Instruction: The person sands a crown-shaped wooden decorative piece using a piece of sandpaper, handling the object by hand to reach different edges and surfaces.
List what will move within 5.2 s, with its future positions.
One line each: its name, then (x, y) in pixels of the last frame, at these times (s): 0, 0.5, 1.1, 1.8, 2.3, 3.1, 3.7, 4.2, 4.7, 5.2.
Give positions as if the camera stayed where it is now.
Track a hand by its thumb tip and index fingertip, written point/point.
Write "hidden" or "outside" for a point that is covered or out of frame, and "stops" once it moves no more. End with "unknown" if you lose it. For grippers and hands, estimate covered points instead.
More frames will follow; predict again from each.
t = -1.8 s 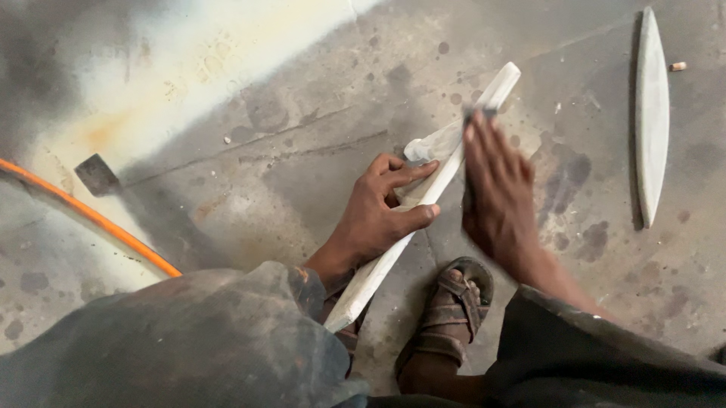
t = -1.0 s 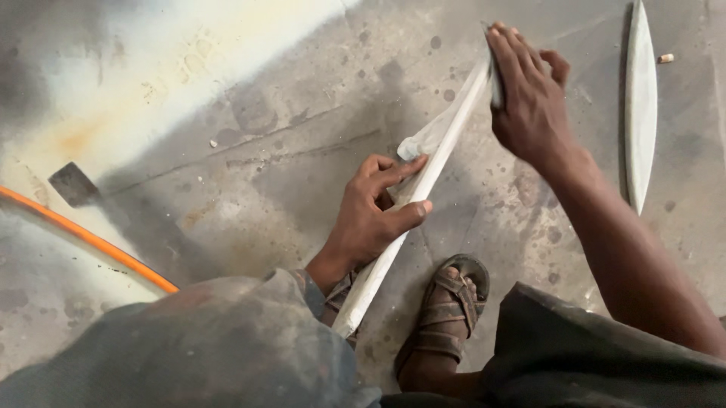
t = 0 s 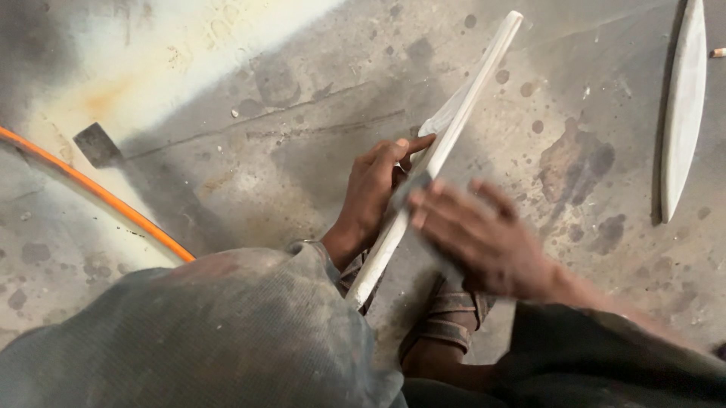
white crown-shaped wooden piece: (433, 153) (432, 166) (443, 156) (427, 117) (435, 128) (430, 118) (433, 120) (458, 167) (455, 184) (455, 188)
dark gray folded sandpaper: (417, 195) (486, 99) (445, 212) (516, 102) (468, 126) (415, 183) (411, 179) (468, 235) (497, 217) (511, 188)
left hand: (396, 142)/(429, 140) (386, 237)/(399, 187) (425, 175)/(435, 140) (425, 136)/(435, 101) (435, 137)/(449, 113) (422, 137)/(414, 139) (422, 154)/(435, 113) (441, 182)/(457, 153) (432, 189)/(460, 162) (436, 195)/(461, 170)
right hand: (451, 232)/(413, 193) (494, 118)/(480, 75) (458, 200)/(430, 176) (506, 119)/(506, 62) (467, 152)/(465, 100) (437, 189)/(433, 139) (433, 200)/(421, 150) (476, 249)/(470, 183) (513, 216)/(498, 162) (530, 201)/(501, 158)

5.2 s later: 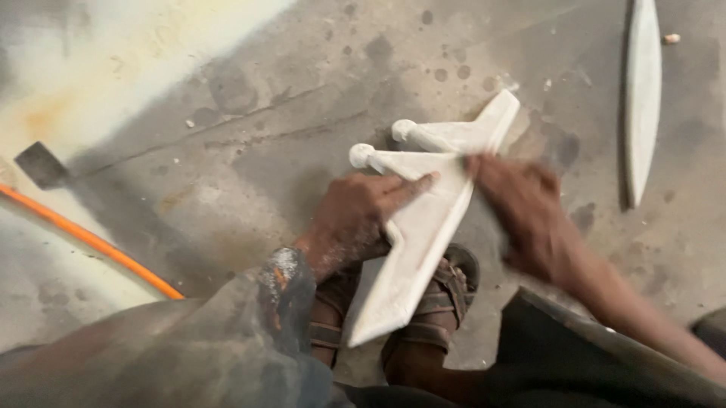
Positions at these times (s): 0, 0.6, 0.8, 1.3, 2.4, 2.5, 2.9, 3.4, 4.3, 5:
white crown-shaped wooden piece: (429, 195) (427, 198) (429, 200) (426, 196) (422, 197) (422, 193) (431, 187) (429, 193) (427, 181) (433, 174)
dark gray folded sandpaper: (485, 193) (455, 311) (494, 156) (485, 167) (515, 130) (508, 145) (464, 253) (477, 229) (479, 220) (441, 270)
left hand: (411, 202)/(433, 176) (411, 218)/(431, 177) (412, 212)/(434, 180) (406, 208)/(432, 176) (403, 207)/(430, 176) (401, 202)/(430, 174) (412, 195)/(435, 167) (413, 191)/(436, 168) (419, 195)/(433, 159) (410, 184)/(430, 154)
right hand: (507, 204)/(472, 164) (494, 299)/(440, 257) (517, 184)/(468, 155) (500, 208)/(467, 168) (519, 136)/(507, 95) (507, 151)/(505, 108) (476, 284)/(436, 257) (472, 233)/(434, 212) (465, 284)/(435, 229) (435, 285)/(412, 268)

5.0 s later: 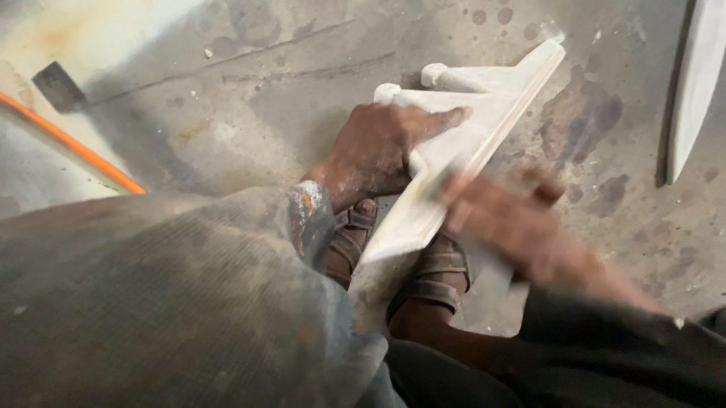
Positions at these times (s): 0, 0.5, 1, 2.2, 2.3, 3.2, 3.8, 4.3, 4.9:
white crown-shaped wooden piece: (465, 134) (466, 119) (478, 113) (462, 113) (466, 113) (340, 29) (311, 74) (307, 78) (269, 126)
dark gray folded sandpaper: (467, 232) (513, 173) (550, 107) (521, 98) (454, 205) (487, 128) (480, 151) (474, 161) (462, 156)
left hand: (439, 144)/(465, 112) (443, 133)/(468, 100) (449, 130)/(471, 99) (443, 132)/(472, 91) (441, 128)/(468, 88) (344, 91)/(371, 32) (377, 132)/(353, 69) (399, 148)/(412, 110) (379, 108)/(356, 76)
right hand: (457, 249)/(438, 226) (487, 172)/(475, 145) (528, 107)/(533, 66) (504, 106)/(540, 61) (458, 161)/(488, 126) (467, 141)/(497, 94) (465, 163)/(493, 119) (464, 179)/(482, 140) (469, 169)/(471, 132)

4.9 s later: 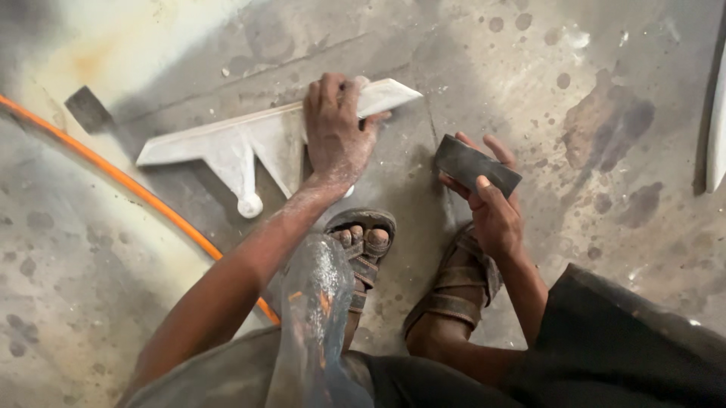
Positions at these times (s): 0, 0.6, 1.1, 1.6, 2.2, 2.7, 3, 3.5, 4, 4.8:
white crown-shaped wooden piece: (276, 139) (291, 169) (290, 170) (293, 166) (290, 168) (289, 166) (286, 159) (293, 162) stops
dark gray folded sandpaper: (476, 168) (451, 163) (439, 159) (456, 128) (441, 161) (471, 195) (420, 150) (429, 166) (429, 168) (433, 180)
left hand: (388, 116)/(363, 85) (400, 163)/(385, 133) (405, 165)/(386, 131) (401, 177)/(390, 131) (401, 171)/(386, 134) (405, 170)/(387, 133) (402, 176)/(385, 134) (404, 171)/(390, 130) stops
right hand: (484, 182)/(486, 141) (456, 172)/(450, 151) (449, 173)/(423, 145) (485, 148)/(465, 138) (464, 182)/(428, 136) (494, 190)/(458, 160) (461, 191)/(428, 145) (449, 204)/(426, 155) (461, 205)/(431, 149) (461, 210)/(436, 159)

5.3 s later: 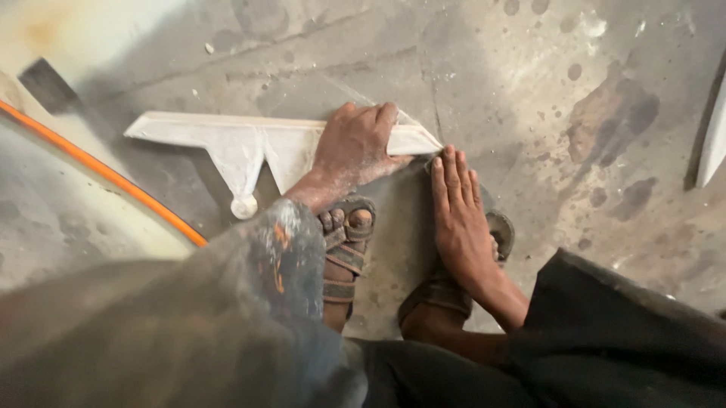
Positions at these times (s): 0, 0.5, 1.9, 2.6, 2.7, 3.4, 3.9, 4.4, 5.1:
white crown-shaped wooden piece: (287, 148) (288, 150) (261, 19) (310, 122) (310, 122) (342, 157) (337, 157) (329, 136) (360, 126)
dark gray folded sandpaper: (436, 170) (445, 184) (450, 190) (476, 182) (474, 182) (470, 151) (475, 121) (479, 129) (486, 102)
left hand: (405, 158)/(387, 122) (407, 162)/(387, 123) (234, 17)/outside (251, 165)/(258, 178) (266, 173)/(255, 176) (303, 187)/(301, 170) (437, 147)/(445, 91) (423, 93)/(415, 42) (431, 48)/(405, 6)
right hand: (456, 210)/(438, 151) (479, 214)/(453, 155) (471, 239)/(460, 180) (474, 205)/(501, 142) (470, 204)/(503, 141) (470, 171)/(502, 113) (474, 142)/(497, 81) (480, 144)/(506, 90) (490, 121)/(510, 61)

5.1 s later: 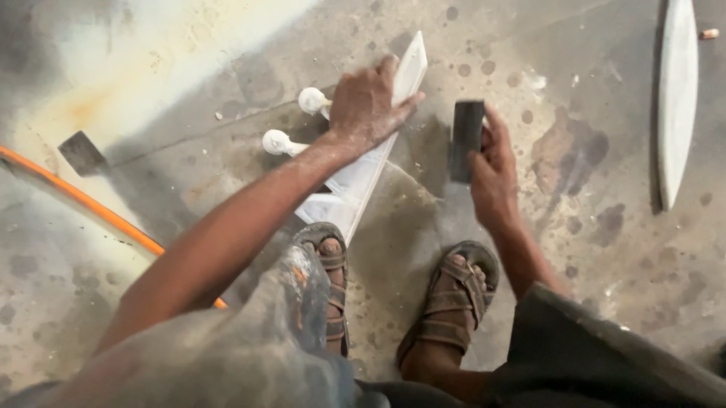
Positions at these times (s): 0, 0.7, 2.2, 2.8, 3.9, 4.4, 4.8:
white crown-shaped wooden piece: (357, 164) (352, 170) (360, 154) (357, 143) (356, 152) (362, 154) (364, 158)
dark gray folded sandpaper: (466, 141) (423, 27) (463, 70) (488, 63) (448, 41) (476, 62) (454, 42)
left hand: (417, 98)/(392, 66) (418, 97)/(396, 66) (419, 94)/(400, 55) (425, 81)/(400, 34) (426, 92)/(405, 41) (423, 100)/(409, 49) (431, 104)/(411, 55)
right hand: (471, 157)/(484, 106) (433, 71)/(423, 7) (468, 115)/(475, 42) (485, 110)/(499, 26) (464, 88)/(421, 40) (505, 110)/(466, 55) (468, 96)/(434, 36)

